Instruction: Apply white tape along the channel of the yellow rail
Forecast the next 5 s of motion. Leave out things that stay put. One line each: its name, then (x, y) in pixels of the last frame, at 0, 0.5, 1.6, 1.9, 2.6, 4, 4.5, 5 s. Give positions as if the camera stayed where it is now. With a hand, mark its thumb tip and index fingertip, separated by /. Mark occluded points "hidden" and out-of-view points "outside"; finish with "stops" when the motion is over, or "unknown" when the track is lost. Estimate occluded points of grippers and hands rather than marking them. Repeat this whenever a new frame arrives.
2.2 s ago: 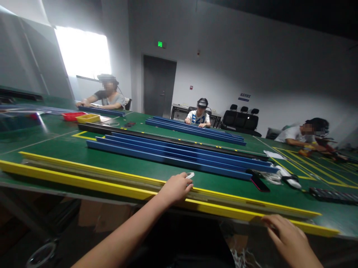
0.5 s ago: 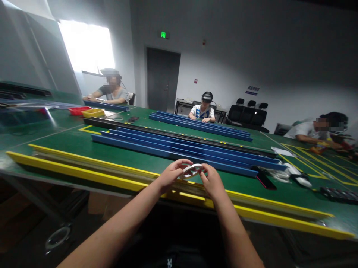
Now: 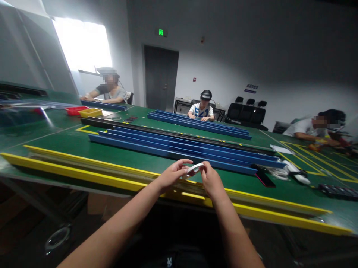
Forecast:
left hand: (190, 171)/(193, 163) (190, 172)/(194, 173) (190, 173)/(195, 170) (190, 173)/(192, 174) (189, 176)/(194, 175) (189, 172)/(192, 173) (188, 172)/(190, 174) (189, 172)/(188, 174)
right hand: (202, 169)/(199, 166) (200, 170)/(197, 158) (199, 171)/(195, 160) (199, 172)/(196, 160) (199, 170)/(197, 163) (199, 169)/(198, 169) (198, 169)/(196, 171) (197, 170)/(196, 174)

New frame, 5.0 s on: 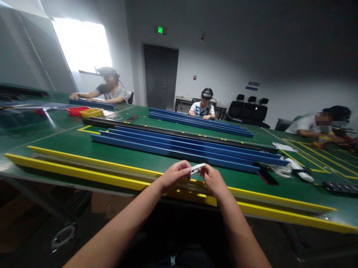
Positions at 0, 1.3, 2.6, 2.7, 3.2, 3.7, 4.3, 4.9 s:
white tape roll: (197, 168) (195, 174) (189, 178) (181, 175) (168, 172) (195, 181) (213, 188) hidden
long yellow channel rail: (172, 187) (172, 187) (167, 187) (157, 184) (137, 180) (133, 177) stops
left hand: (191, 171)/(191, 173) (192, 174)/(192, 176) (186, 184)/(185, 180) (177, 181)/(176, 177) (164, 173)/(165, 173) (189, 175)/(187, 171) (189, 174)/(187, 176) (177, 181)/(180, 179)
right hand: (199, 168)/(198, 172) (198, 179)/(199, 180) (231, 188)/(229, 190) (222, 185)/(221, 190) (195, 181)/(197, 170) (196, 178)/(193, 175) (203, 177)/(200, 178) (193, 185)/(193, 185)

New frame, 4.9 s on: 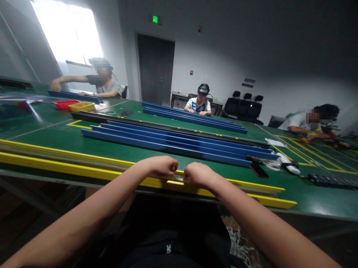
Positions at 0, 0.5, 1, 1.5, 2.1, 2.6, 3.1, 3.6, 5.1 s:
left hand: (172, 175)/(175, 173) (169, 177)/(171, 175) (171, 178)/(170, 175) (172, 178)/(171, 174) (174, 179)/(172, 174) (175, 179)/(172, 174) (175, 180)/(173, 175) (176, 180)/(173, 175) (180, 180)/(179, 176)
right hand: (188, 178)/(188, 178) (185, 179)/(186, 181) (184, 179)/(185, 181) (184, 179)/(185, 180) (183, 179)/(185, 180) (183, 180)/(184, 180) (189, 180)/(186, 172) (197, 184)/(198, 178) (198, 180)/(196, 178)

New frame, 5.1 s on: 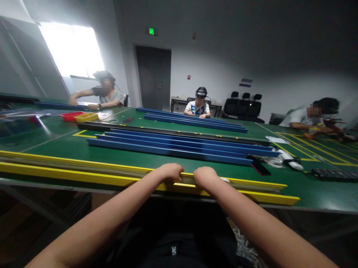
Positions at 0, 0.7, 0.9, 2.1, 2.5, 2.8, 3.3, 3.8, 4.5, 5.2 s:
white tape roll: (223, 180) (224, 180) (224, 180) (225, 180) (225, 180) (226, 181) (228, 184) (233, 184) (241, 184) (240, 184)
left hand: (181, 181)/(180, 177) (184, 183)/(184, 178) (180, 183)/(183, 179) (192, 184)/(191, 179) (195, 183)/(193, 179) (195, 183)/(192, 179) (194, 183)/(192, 178) (194, 182)/(192, 178) (194, 182)/(191, 178) (199, 183)/(199, 180)
right hand: (199, 181)/(197, 178) (199, 181)/(198, 179) (199, 181)/(198, 179) (200, 180)/(198, 179) (199, 180)/(198, 180) (201, 182)/(201, 181) (212, 184)/(211, 181) (214, 183)/(214, 181) (215, 181)/(213, 181) (215, 180)/(213, 180)

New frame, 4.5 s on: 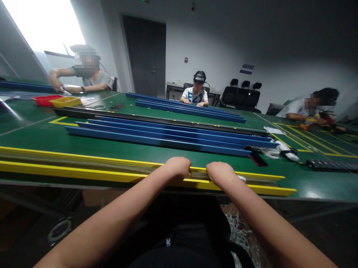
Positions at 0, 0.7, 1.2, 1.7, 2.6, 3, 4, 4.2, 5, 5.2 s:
left hand: (191, 176)/(188, 171) (195, 177)/(195, 174) (199, 177)/(197, 173) (201, 177)/(197, 173) stops
right hand: (213, 174)/(211, 174) (213, 173)/(211, 174) (213, 174)/(211, 174) (213, 173)/(211, 174) (212, 173)/(210, 173) (212, 172)/(210, 174) (213, 173)/(210, 174) (212, 173)/(211, 174) (224, 179)/(227, 174) (222, 179)/(227, 176)

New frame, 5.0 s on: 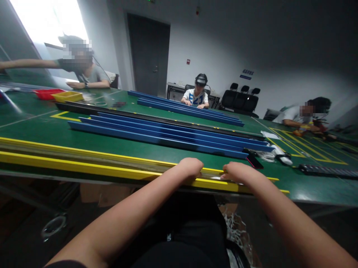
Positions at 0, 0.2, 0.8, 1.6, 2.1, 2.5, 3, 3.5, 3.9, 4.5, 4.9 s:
white tape roll: hidden hidden (253, 178) (254, 181) (228, 178) (223, 182) (231, 182) (239, 182) (238, 182) (238, 184) (225, 189)
long yellow channel rail: (118, 167) (118, 167) (118, 167) (118, 167) (96, 167) (69, 163) (75, 164) (75, 164) (75, 164) (75, 164) (54, 161)
left hand: (202, 176)/(199, 172) (202, 177)/(199, 172) (200, 177)/(200, 172) (214, 178)/(215, 175) (188, 177)/(187, 174) (180, 176)/(178, 173) (181, 177)/(178, 172) (183, 177)/(180, 172) (196, 179)/(193, 175) (198, 179)/(199, 176) (184, 176)/(181, 172)
right hand: (222, 178)/(225, 174) (221, 178)/(226, 176) (221, 177)/(225, 175) (226, 176)/(226, 177) (197, 176)/(201, 176) (204, 176)/(203, 175) (208, 181)/(211, 177) (210, 179)/(210, 177) (211, 179)/(209, 177) (211, 176)/(209, 177) (202, 177)/(200, 173)

